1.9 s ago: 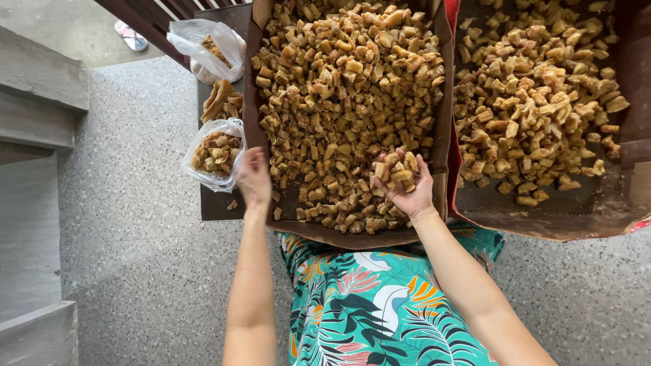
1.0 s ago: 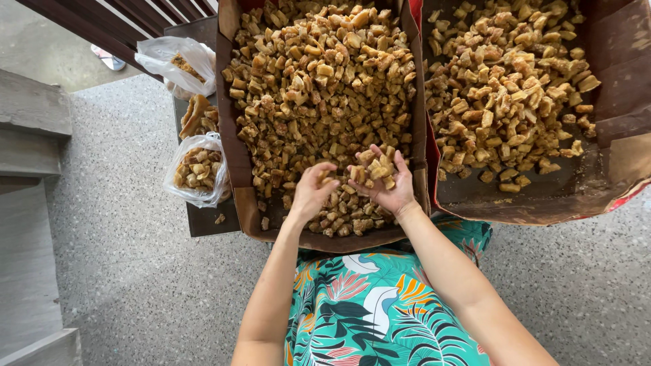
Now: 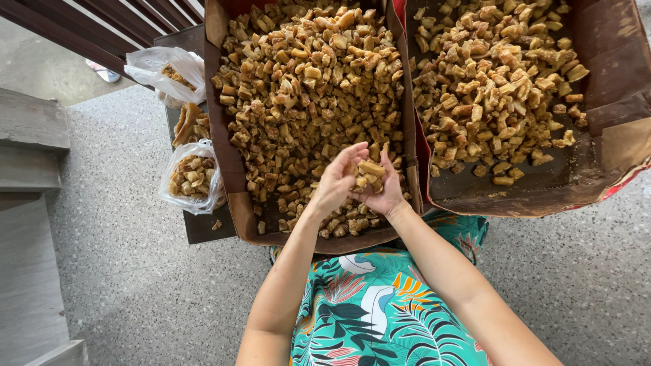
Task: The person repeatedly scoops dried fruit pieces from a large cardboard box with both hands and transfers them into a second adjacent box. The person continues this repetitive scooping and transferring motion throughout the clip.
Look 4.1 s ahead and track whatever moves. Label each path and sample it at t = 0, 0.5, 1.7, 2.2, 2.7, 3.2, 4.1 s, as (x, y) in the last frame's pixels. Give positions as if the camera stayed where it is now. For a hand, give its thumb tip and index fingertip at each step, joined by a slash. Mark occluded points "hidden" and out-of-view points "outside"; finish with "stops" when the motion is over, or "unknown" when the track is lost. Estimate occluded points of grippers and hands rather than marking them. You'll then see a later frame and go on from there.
handful of dried fruit pieces: hidden hidden hidden (348, 171) (354, 183) (401, 135) (402, 141)
left hand: (351, 178)/(365, 143) (324, 180)/(329, 159) (344, 222)/(338, 196) (346, 176)/(344, 156) (343, 159)/(351, 145) (370, 176)/(371, 161) (394, 209)/(396, 178)
right hand: (387, 153)/(357, 156) (387, 150)/(363, 149) (400, 103)/(395, 104) (373, 152)/(349, 152) (376, 154)/(347, 154) (408, 114)/(398, 110) (415, 118)/(397, 110)

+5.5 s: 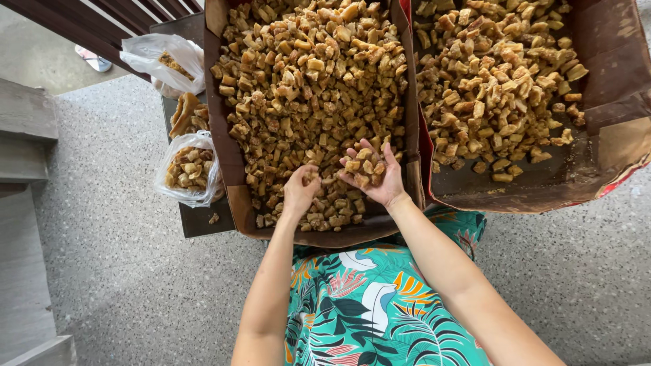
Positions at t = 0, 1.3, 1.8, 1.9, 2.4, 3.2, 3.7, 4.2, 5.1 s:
handful of dried fruit pieces: (366, 167) (364, 173) (496, 53) (498, 41) hidden hidden hidden hidden hidden
handful of dried fruit pieces: hidden hidden hidden hidden hidden (343, 176) (357, 175) (362, 173) (359, 178)
left hand: (323, 179)/(319, 168) (309, 173)/(308, 169) (316, 189)/(308, 177) (318, 188)/(307, 173) (353, 186)/(345, 154) (341, 183)/(341, 165) (330, 161)/(328, 150) (312, 160)/(327, 153) (356, 166)/(353, 156)
right hand: (390, 142)/(364, 141) (371, 152)/(360, 149) (557, 25)/(498, 24) (552, 26)/(513, 38) (391, 142)/(386, 142) (376, 151)/(357, 151) (378, 151)/(349, 149) (379, 151)/(352, 152) (373, 153)/(347, 157)

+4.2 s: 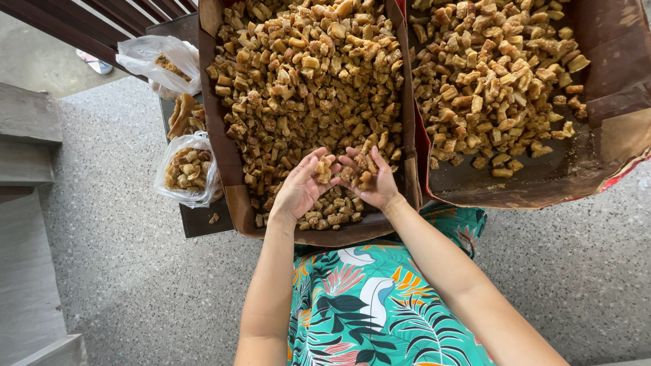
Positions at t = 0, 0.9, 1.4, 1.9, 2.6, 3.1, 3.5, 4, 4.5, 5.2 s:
handful of dried fruit pieces: (360, 171) (357, 175) (374, 164) (411, 126) (360, 167) (358, 169) (359, 168) (363, 169) (360, 168) (370, 161)
left hand: (309, 158)/(324, 151) (353, 163)/(350, 153) (327, 159)/(332, 139) (391, 183)/(401, 147) (306, 185)/(304, 174) (333, 167)/(328, 146) (311, 150)/(332, 165) (350, 166)/(349, 146) (323, 167)/(314, 138) (336, 203)/(319, 170)
right hand: (376, 147)/(350, 149) (370, 151)/(345, 154) (385, 140)/(369, 142) (438, 105)/(414, 99) (377, 148)/(357, 141) (375, 144)/(349, 147) (378, 145)/(354, 148) (378, 148)/(351, 147) (377, 146)/(350, 144) (386, 144)/(366, 140)

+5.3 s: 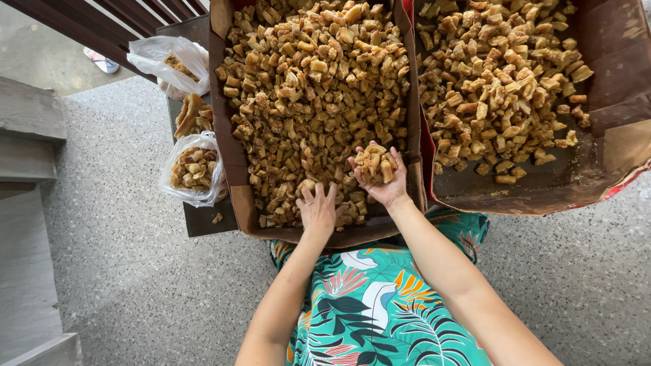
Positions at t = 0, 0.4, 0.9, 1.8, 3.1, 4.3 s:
left hand: (341, 214)/(331, 188) (313, 209)/(314, 198) (360, 187)/(362, 172) (310, 181)/(304, 165) (323, 187)/(314, 170) (351, 210)/(352, 187)
right hand: (393, 147)/(373, 142) (392, 146)/(370, 140) (392, 147)/(364, 143) (384, 148)/(369, 144) (379, 156)/(370, 156) (390, 145)/(372, 147)

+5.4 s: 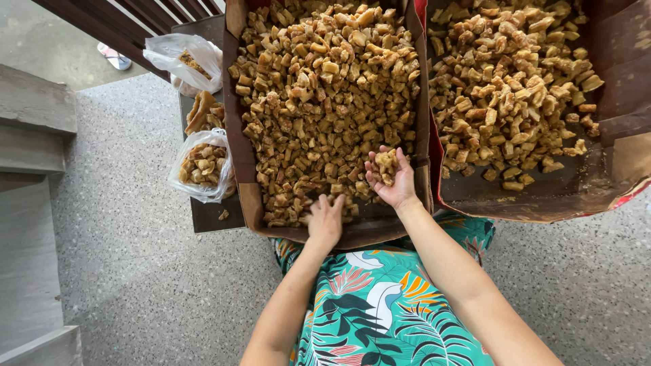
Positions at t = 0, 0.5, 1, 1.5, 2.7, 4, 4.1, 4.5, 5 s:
handful of dried fruit pieces: (386, 166) (373, 167) (380, 171) (393, 164) (380, 168) (383, 169) (386, 169) (511, 74) hidden
left hand: (336, 216)/(340, 195) (359, 182)/(369, 155) (372, 182)/(373, 160) (363, 195)/(371, 163) (347, 208)/(349, 195) (333, 171)/(342, 156) (313, 178)/(318, 165) (303, 157)/(301, 149) (317, 162)/(318, 145)
right hand: (400, 148)/(383, 148) (392, 150)/(369, 147) (395, 151)/(370, 150) (410, 146)/(395, 140) (397, 148)/(380, 145) (396, 148)/(380, 146) (400, 145)/(385, 145) (557, 45)/(535, 54) (407, 112)/(411, 98)

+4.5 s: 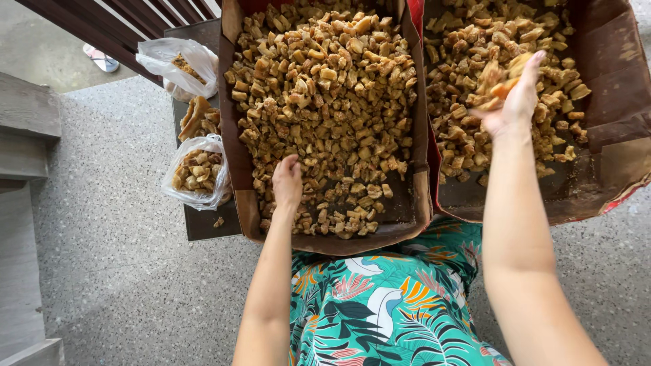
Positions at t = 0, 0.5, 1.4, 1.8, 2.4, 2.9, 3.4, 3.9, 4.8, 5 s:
pale dried fruit piece: hidden hidden (307, 172) (246, 177) hidden hidden hidden hidden hidden hidden
left hand: (298, 164)/(295, 157) (312, 169)/(312, 152) (297, 173)/(302, 168) (241, 180)/(239, 176) (259, 158)/(258, 149) (284, 157)/(279, 152) (306, 178)/(303, 166) (339, 183)/(322, 161) (269, 160)/(266, 155) (272, 158)/(274, 156)
right hand: (544, 54)/(523, 62) (400, 119)/(403, 105) (349, 197)/(356, 183) (352, 196)/(356, 180) (363, 181)/(363, 173) (364, 181)/(361, 177) (373, 171)/(364, 172) (388, 159)/(372, 161) (377, 119)/(383, 96) (382, 60)/(402, 29)

